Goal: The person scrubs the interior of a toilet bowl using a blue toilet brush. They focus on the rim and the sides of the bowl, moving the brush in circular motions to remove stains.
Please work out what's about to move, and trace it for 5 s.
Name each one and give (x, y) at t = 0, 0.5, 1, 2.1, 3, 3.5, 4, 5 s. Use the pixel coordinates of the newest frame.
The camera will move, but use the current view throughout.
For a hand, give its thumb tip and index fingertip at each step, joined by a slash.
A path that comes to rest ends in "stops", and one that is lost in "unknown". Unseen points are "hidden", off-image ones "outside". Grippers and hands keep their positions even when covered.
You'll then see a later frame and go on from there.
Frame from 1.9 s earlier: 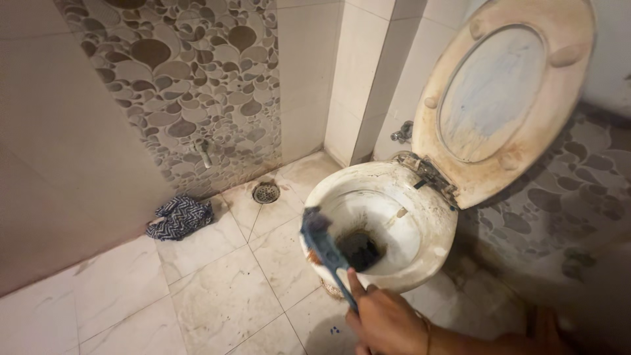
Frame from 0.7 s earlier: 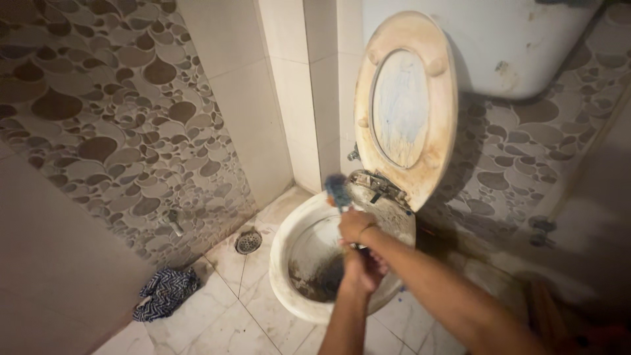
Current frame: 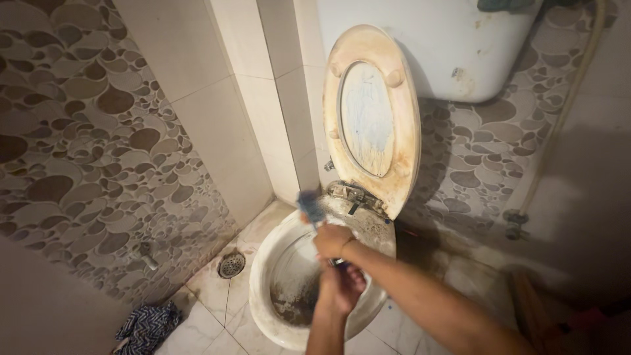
blue toilet brush: (317, 217) (335, 207) (354, 225) (396, 236) (399, 267) (405, 278) (389, 257) (405, 273)
left hand: (317, 255)/(349, 261) (337, 243)/(370, 246) (367, 270)/(402, 277) (417, 278)/(454, 289) (421, 314)/(458, 332) (423, 334)/(459, 351) (412, 319)/(442, 337) (419, 338)/outside
right hand: (321, 260)/(327, 249) (341, 237)/(343, 234) (370, 275)/(369, 265) (406, 267)/(412, 247) (411, 310)/(416, 286) (414, 325)/(421, 305) (400, 304)/(404, 299) (412, 320)/(425, 315)

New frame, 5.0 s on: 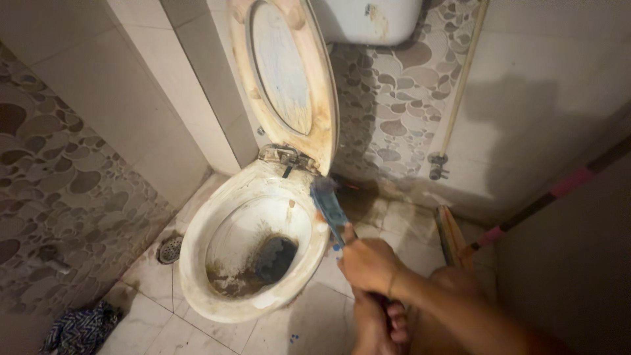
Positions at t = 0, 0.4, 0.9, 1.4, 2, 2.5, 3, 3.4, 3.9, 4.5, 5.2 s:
blue toilet brush: (337, 222) (327, 216) (323, 185) (322, 186) (321, 197) (326, 223) (336, 223) (338, 247) (343, 246) (329, 212) (290, 168)
left hand: (354, 278)/(388, 291) (342, 270)/(380, 280) (335, 226)/(368, 241) (341, 229)/(367, 246) (339, 240)/(367, 255) (358, 268)/(393, 276) (345, 288)/(378, 281) (337, 313)/(379, 300) (337, 315)/(363, 294) (338, 276)/(368, 273) (291, 207)/(322, 209)
right hand: (343, 264)/(357, 257) (335, 254)/(348, 233) (327, 213)/(338, 198) (329, 221)/(341, 212) (329, 231)/(336, 219) (342, 256)/(349, 237) (344, 262)/(355, 230) (342, 298)/(347, 292) (343, 288)/(364, 255) (333, 263)/(345, 248) (290, 196)/(300, 190)

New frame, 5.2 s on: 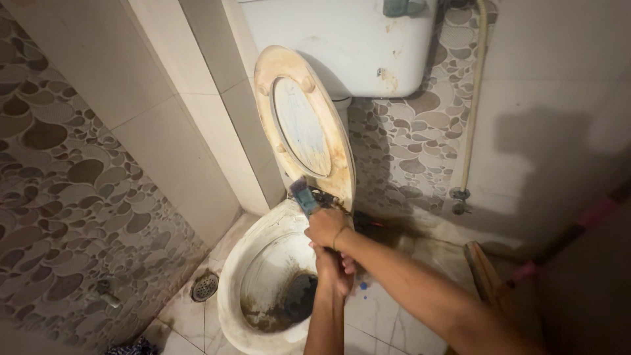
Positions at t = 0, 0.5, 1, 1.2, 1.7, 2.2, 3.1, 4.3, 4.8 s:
blue toilet brush: (311, 206) (303, 214) (269, 235) (262, 255) (255, 273) (259, 263) (257, 274) (308, 283) (319, 276)
left hand: (311, 242)/(341, 244) (312, 250)/(341, 251) (282, 269)/(313, 265) (280, 290)/(313, 288) (266, 293)/(281, 307) (252, 290)/(267, 301) (245, 305)/(244, 309) (312, 290)/(305, 297) (333, 320)/(325, 314)
right hand: (311, 231)/(319, 226) (309, 241)/(317, 233) (277, 261)/(287, 243) (276, 281)/(287, 266) (259, 280)/(265, 293) (250, 274)/(253, 287) (239, 287)/(238, 301) (306, 284)/(310, 284) (323, 306)/(336, 306)

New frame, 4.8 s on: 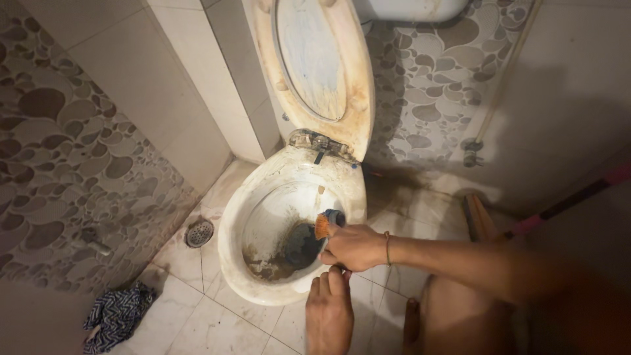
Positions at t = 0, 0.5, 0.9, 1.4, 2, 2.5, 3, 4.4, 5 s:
blue toilet brush: (328, 230) (329, 225) (333, 228) (331, 224) (326, 220) (329, 223) (331, 223) (327, 213) (329, 222)
left hand: (346, 276)/(337, 269) (331, 277)/(321, 261) (325, 272)/(319, 259) (322, 278)/(317, 275) (318, 257)/(313, 262) (323, 268)/(318, 271) (326, 269)/(321, 272) (323, 261)/(319, 265) (326, 264)/(320, 267)
right hand: (332, 260)/(344, 260) (330, 272)/(324, 272) (326, 276)/(316, 262) (325, 288)/(322, 277) (323, 267)/(326, 262) (331, 279)/(331, 269) (335, 280)/(334, 271) (328, 269)/(330, 263) (332, 267)/(336, 265)

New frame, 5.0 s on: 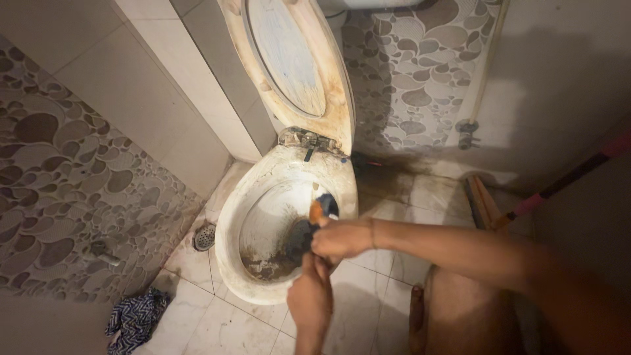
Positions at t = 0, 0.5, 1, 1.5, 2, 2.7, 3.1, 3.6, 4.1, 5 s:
blue toilet brush: (321, 214) (320, 209) (317, 199) (313, 201) (313, 204) (319, 205) (315, 199) (316, 199) (319, 207) (318, 204)
left hand: (319, 257)/(315, 259) (319, 255)/(314, 257) (318, 241)/(314, 246) (316, 238)/(311, 244) (319, 239)/(313, 245) (323, 246)/(317, 252) (319, 238)/(315, 245) (316, 235)/(311, 238) (327, 242)/(321, 248) (323, 243)/(322, 249)
right hand: (328, 259)/(331, 256) (325, 258)/(325, 253) (325, 245)/(324, 240) (321, 243)/(321, 239) (323, 244)/(323, 240) (329, 247)/(327, 244) (324, 244)/(325, 239) (321, 241)/(323, 237) (332, 248)/(332, 244) (328, 250)/(329, 244)

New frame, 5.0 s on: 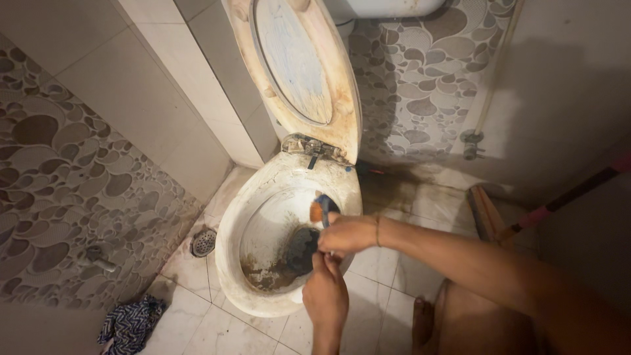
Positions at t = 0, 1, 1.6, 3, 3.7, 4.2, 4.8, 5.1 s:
left hand: (329, 257)/(328, 263) (337, 257)/(336, 261) (328, 243)/(324, 248) (331, 250)/(327, 253) (330, 243)/(326, 245) (333, 239)/(326, 238) (334, 239)/(329, 241) (327, 235)/(324, 236)
right hand: (334, 264)/(335, 257) (343, 262)/(341, 258) (331, 254)/(331, 247) (337, 256)/(334, 252) (336, 249)/(334, 248) (338, 247)/(331, 244) (340, 247)/(335, 243) (333, 244)/(327, 240)

